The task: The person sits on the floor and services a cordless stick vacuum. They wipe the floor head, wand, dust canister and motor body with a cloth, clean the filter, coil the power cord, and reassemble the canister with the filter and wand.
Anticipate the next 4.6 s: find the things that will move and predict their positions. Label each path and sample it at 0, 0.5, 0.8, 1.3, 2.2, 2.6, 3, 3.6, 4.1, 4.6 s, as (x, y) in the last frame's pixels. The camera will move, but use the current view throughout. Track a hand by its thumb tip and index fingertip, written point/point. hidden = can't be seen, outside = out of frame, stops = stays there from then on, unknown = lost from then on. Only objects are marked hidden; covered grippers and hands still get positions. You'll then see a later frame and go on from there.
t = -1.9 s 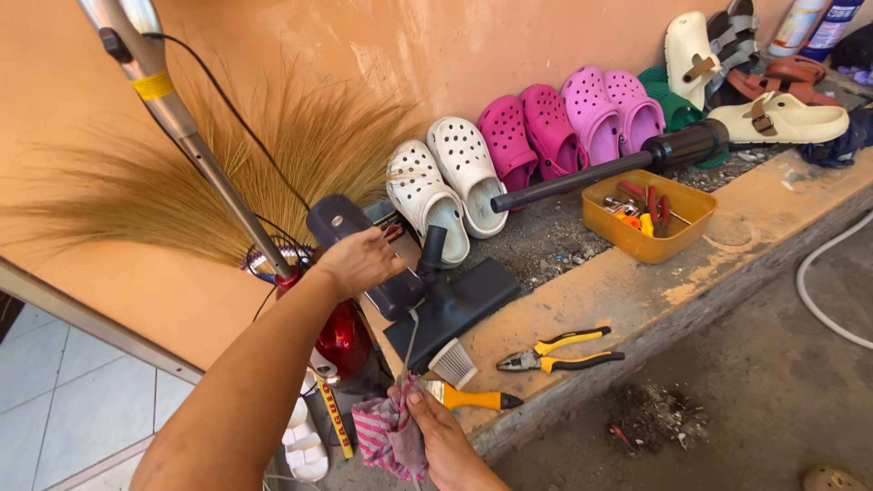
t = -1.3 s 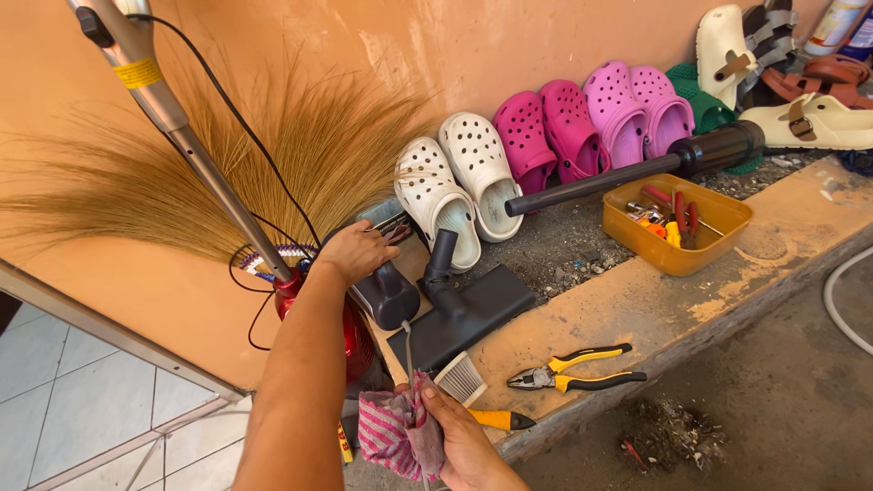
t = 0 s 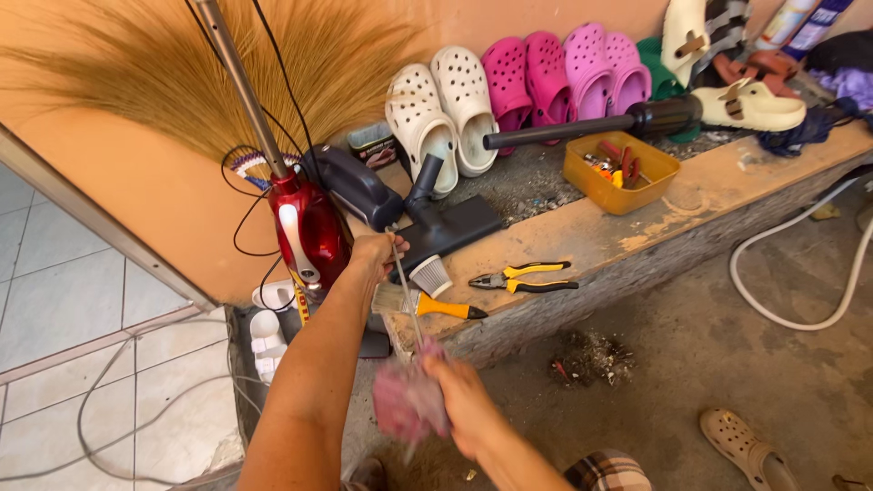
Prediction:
grey power cord: (408, 303) (409, 295) (357, 298) (403, 424) (305, 345) (343, 449) (363, 407) (209, 328) (343, 405) (227, 419)
pink striped cloth: (409, 398) (410, 379) (382, 373) outside outside (456, 449) (417, 458) (538, 428) (398, 487) (561, 468)
left hand: (393, 235)/(402, 242) (376, 272)/(414, 297) (379, 296)/(402, 302) (331, 280)/(352, 287) (166, 235)/(184, 236) (278, 306)/(294, 304) (348, 393)/(334, 404) (22, 390)/(32, 383) (338, 345)/(359, 361) outside
right hand: (434, 363)/(419, 364) (431, 335)/(416, 340) (385, 333)/(371, 341) outside (457, 460)/(446, 456) (450, 411)/(438, 410) (412, 420)/(395, 411) (526, 402)/(510, 395) (389, 445)/(383, 441) (550, 435)/(529, 424)

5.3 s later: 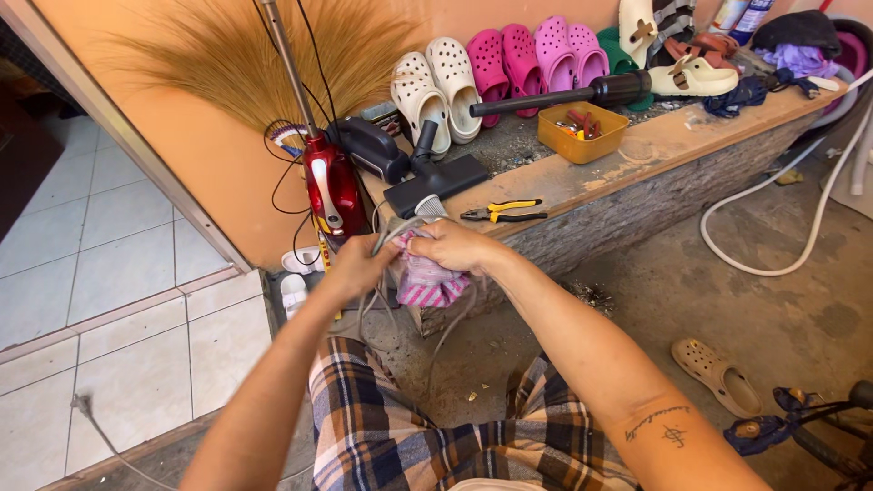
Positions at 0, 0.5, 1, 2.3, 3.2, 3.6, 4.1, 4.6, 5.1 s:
grey power cord: (378, 273) (300, 230) (309, 274) (244, 251) (270, 233) (222, 269) (330, 307) (254, 250) (271, 224)
pink striped cloth: (430, 276) (546, 258) (430, 274) (530, 243) (434, 254) (481, 258) (369, 267) (370, 276) (346, 282)
left hand: (402, 244)/(396, 256) (150, 238)/(144, 249) (227, 220)/(228, 244) (104, 278)/(103, 292) (252, 234)/(252, 247) (196, 280)/(197, 295) (341, 235)/(356, 260) (300, 244)/(309, 252) (307, 236)/(316, 244)
right hand: (405, 249)/(394, 252) (531, 231)/(521, 236) (409, 245)/(400, 247) (509, 215)/(496, 218) (413, 235)/(401, 240) (470, 244)/(458, 249) (359, 233)/(356, 244) (379, 248)/(361, 256) (341, 277)/(345, 272)

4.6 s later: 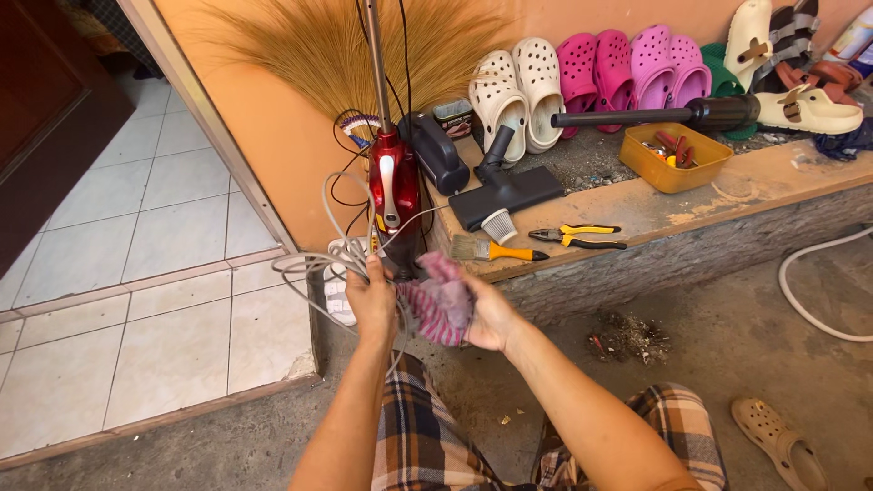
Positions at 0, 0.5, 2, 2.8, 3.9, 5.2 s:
grey power cord: (334, 266) (358, 249) (261, 311) stops
pink striped cloth: (439, 301) (414, 305) (631, 192) (688, 145) stops
left hand: (370, 256)/(377, 266) (378, 249)/(386, 259) (488, 226)/(482, 209) (442, 207)/(427, 200) (435, 212)/(427, 207) (487, 204)/(483, 196)
right hand: (454, 273)/(431, 277) (410, 299)/(412, 292) (637, 203)/(643, 189) (508, 162)/(511, 148) (484, 176)/(510, 161) (593, 120)/(588, 133)

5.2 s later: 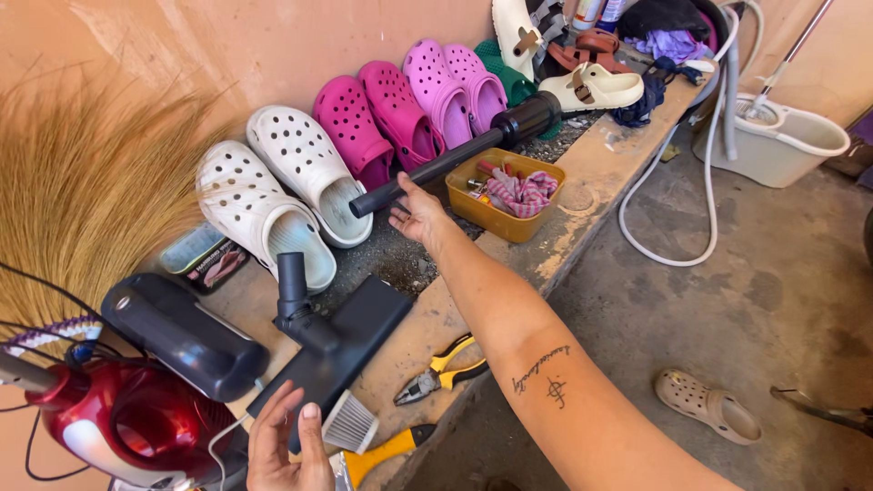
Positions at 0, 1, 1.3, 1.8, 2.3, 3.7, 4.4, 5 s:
dark dust canister with wand: (480, 143) outside outside outside outside outside outside outside
white pleated cone filter: (349, 423) (349, 423) (349, 423) (349, 423) (358, 380) outside outside outside
left hand: (311, 403)/(299, 392) outside outside outside outside outside outside outside
right hand: (403, 175)/(403, 186) outside outside outside/(388, 445) (364, 407)/(374, 346) outside outside outside

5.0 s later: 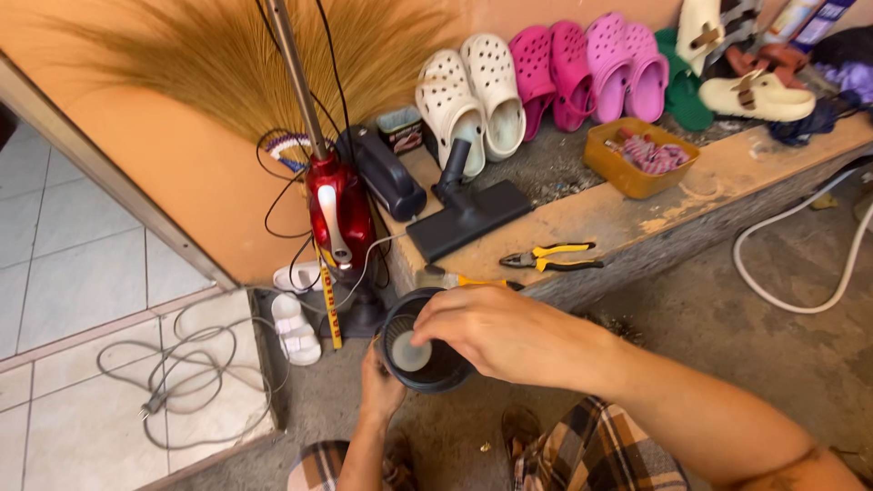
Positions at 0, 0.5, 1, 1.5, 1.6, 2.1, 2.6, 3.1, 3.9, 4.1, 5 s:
dark dust canister with wand: (413, 352) (415, 359) (391, 347) (321, 299) (318, 299) (396, 338) (376, 329) (419, 334) (415, 376) (413, 368) (390, 297)
white pleated cone filter: (409, 351) (393, 349) (386, 349) (329, 304) (329, 302) (372, 318) (366, 319) (408, 330) hidden hidden hidden
small black round disc: (435, 270) (435, 270) (435, 270) (435, 270) (435, 270) (465, 259) (496, 247) (533, 268) hidden hidden hidden
left hand: (417, 358)/(403, 338) (426, 355)/(414, 334) (403, 345)/(392, 332) (356, 329)/(350, 335) (361, 325)/(357, 337) (360, 324)/(369, 314) (380, 334)/(365, 318) (393, 351)/(380, 321) (411, 397)/(408, 359) (407, 390)/(403, 356) (372, 328)/(348, 304)
right hand: (446, 349)/(427, 347) (457, 374)/(465, 368) (440, 383)/(424, 378) (521, 236)/(511, 222) (498, 237)/(493, 227) (437, 261)/(439, 257) (508, 251)/(506, 245) (536, 275)/(536, 271) (492, 367)/(494, 370) (481, 364)/(485, 358) (451, 173)/(478, 161)

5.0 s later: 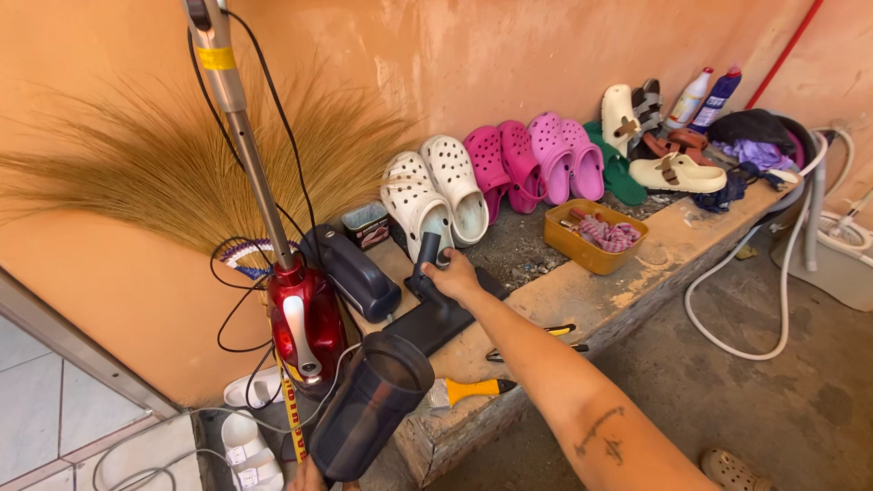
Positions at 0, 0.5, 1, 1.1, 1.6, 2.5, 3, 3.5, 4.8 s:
dark dust canister with wand: (363, 412) (354, 422) (331, 446) (332, 447) (370, 482) outside outside outside outside
black vacuum floor head: (442, 311) (444, 310) (497, 272) (519, 268) (629, 327) (639, 373) (635, 403) (623, 443) (541, 347)
left hand: (343, 455)/(313, 428) (335, 480)/(307, 451) (341, 474)/(312, 437) (344, 474)/(318, 433) outside/(359, 457) outside outside outside outside
right hand: (422, 266)/(446, 251) (416, 260)/(438, 246) (512, 227)/(527, 209) (537, 223)/(553, 200) (638, 279)/(634, 235) (655, 320)/(672, 277) (654, 347)/(657, 294) (624, 398)/(630, 342) (553, 293)/(570, 258)

